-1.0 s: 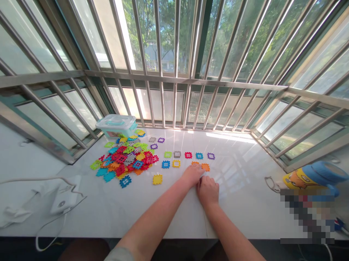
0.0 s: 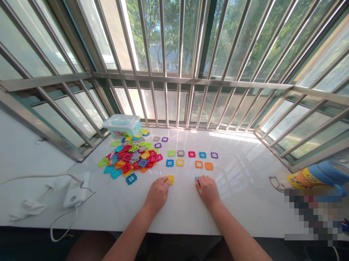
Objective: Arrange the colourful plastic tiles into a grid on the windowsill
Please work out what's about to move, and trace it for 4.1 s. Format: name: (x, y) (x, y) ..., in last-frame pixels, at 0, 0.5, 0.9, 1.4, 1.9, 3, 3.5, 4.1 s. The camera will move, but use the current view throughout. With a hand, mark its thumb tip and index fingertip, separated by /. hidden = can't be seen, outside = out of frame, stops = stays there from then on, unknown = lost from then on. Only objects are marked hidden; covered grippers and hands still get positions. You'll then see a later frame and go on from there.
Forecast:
solid turquoise tile: (197, 179) (181, 172) (180, 172) (161, 178) (161, 178) (162, 175) stops
solid yellow tile: (170, 180) (183, 192) (181, 191) (185, 177) stops
left hand: (167, 186)/(173, 180) (180, 192)/(183, 192) (178, 182)/(183, 176) (161, 189)/(165, 182) (162, 189)/(165, 182) (165, 191)/(167, 179) (166, 192)/(167, 178) (149, 171)/(148, 160)
right hand: (198, 180)/(199, 184) (184, 178)/(181, 177) (185, 198)/(186, 195) (191, 177)/(191, 170) (197, 171)/(201, 163) (208, 178)/(210, 184) stops

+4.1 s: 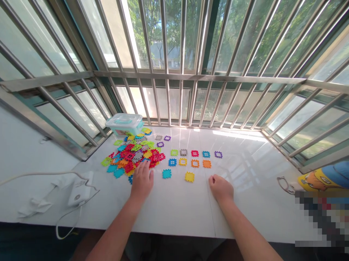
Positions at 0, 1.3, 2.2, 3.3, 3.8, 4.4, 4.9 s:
solid yellow tile: (189, 177) (189, 177) (191, 178) (183, 173) stops
solid grey tile: (138, 156) (182, 187) (210, 186) (219, 165) stops
left hand: (152, 171)/(151, 160) (179, 180)/(182, 182) (185, 187)/(189, 179) (162, 179)/(160, 185) (158, 178)/(156, 185) (158, 178)/(156, 185) (170, 186)/(174, 177)
right hand: (213, 177)/(213, 183) (214, 177)/(214, 183) (211, 192)/(209, 192) (219, 172)/(220, 177) (219, 172)/(219, 178) (219, 171)/(220, 167) (219, 171)/(220, 173)

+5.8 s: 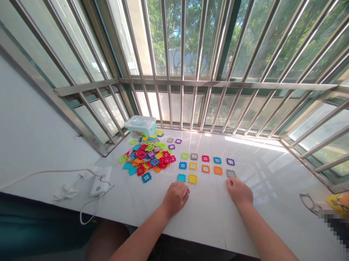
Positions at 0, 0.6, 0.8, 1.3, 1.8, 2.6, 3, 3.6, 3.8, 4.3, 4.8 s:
left hand: (187, 192)/(188, 192) (156, 192)/(154, 201) (156, 193)/(154, 201) (156, 193)/(154, 201) (156, 192)/(154, 201) (156, 193)/(155, 201) (155, 185)/(154, 190) (147, 157)/(147, 156) (144, 155)/(142, 152) (141, 163)/(143, 161) (151, 168)/(153, 164)

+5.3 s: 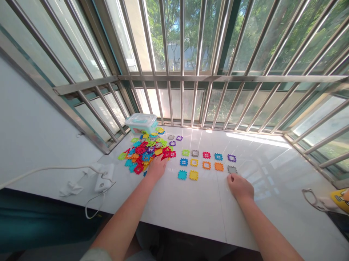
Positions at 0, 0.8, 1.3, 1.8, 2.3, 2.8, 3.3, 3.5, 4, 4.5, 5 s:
left hand: (164, 163)/(167, 158) (164, 160)/(165, 155) (164, 162)/(166, 156) (168, 177)/(170, 175) (168, 173)/(164, 168) (167, 172)/(164, 165) (170, 171)/(164, 165) (170, 171)/(164, 166) (169, 174)/(165, 167) (166, 172)/(165, 167) (166, 171)/(165, 168)

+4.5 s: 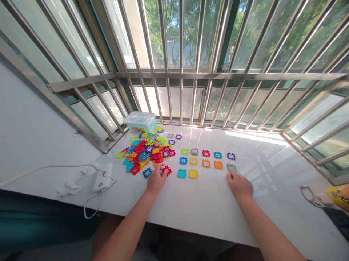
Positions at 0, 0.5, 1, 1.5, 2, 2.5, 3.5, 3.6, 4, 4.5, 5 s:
red window tile: (166, 170) (166, 170) (166, 181) (185, 196) (189, 200) (189, 194) (206, 151) stops
left hand: (165, 170)/(164, 166) (165, 170)/(165, 167) (164, 178)/(163, 176) (184, 191)/(183, 191) (185, 197)/(190, 194) (169, 165)/(168, 167) (170, 162)/(169, 165) (170, 161)/(169, 165) (170, 162)/(170, 165) (170, 162)/(170, 165) (173, 160)/(169, 157)
right hand: (231, 174)/(231, 181) (231, 174)/(231, 181) (231, 174)/(231, 180) (191, 208)/(192, 188) (190, 206)/(189, 196) (192, 202)/(192, 189) (209, 155)/(210, 150) (208, 155)/(209, 149) (208, 155)/(209, 149) (209, 156)/(211, 155) (202, 180)/(206, 188)

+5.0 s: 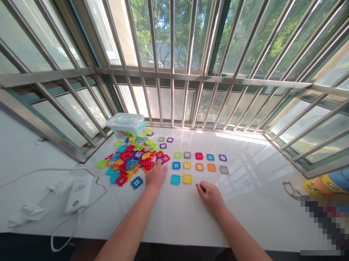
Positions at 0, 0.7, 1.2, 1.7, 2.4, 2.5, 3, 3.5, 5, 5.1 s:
purple frame tile: (160, 160) (162, 163) (194, 186) (202, 181) (206, 182) (205, 181) (223, 158) (222, 156) (220, 157) (220, 157)
left hand: (166, 165)/(160, 162) (163, 168)/(162, 164) (187, 193)/(193, 190) (168, 172)/(169, 165) (168, 168)/(166, 172) stops
right hand: (197, 186)/(202, 194) (198, 183)/(203, 192) (197, 186)/(195, 187) (205, 180)/(206, 187) (208, 187)/(209, 176) (209, 187)/(209, 177) (226, 163)/(228, 157) (225, 160)/(226, 152) (223, 160)/(223, 152) (223, 159)/(223, 152)

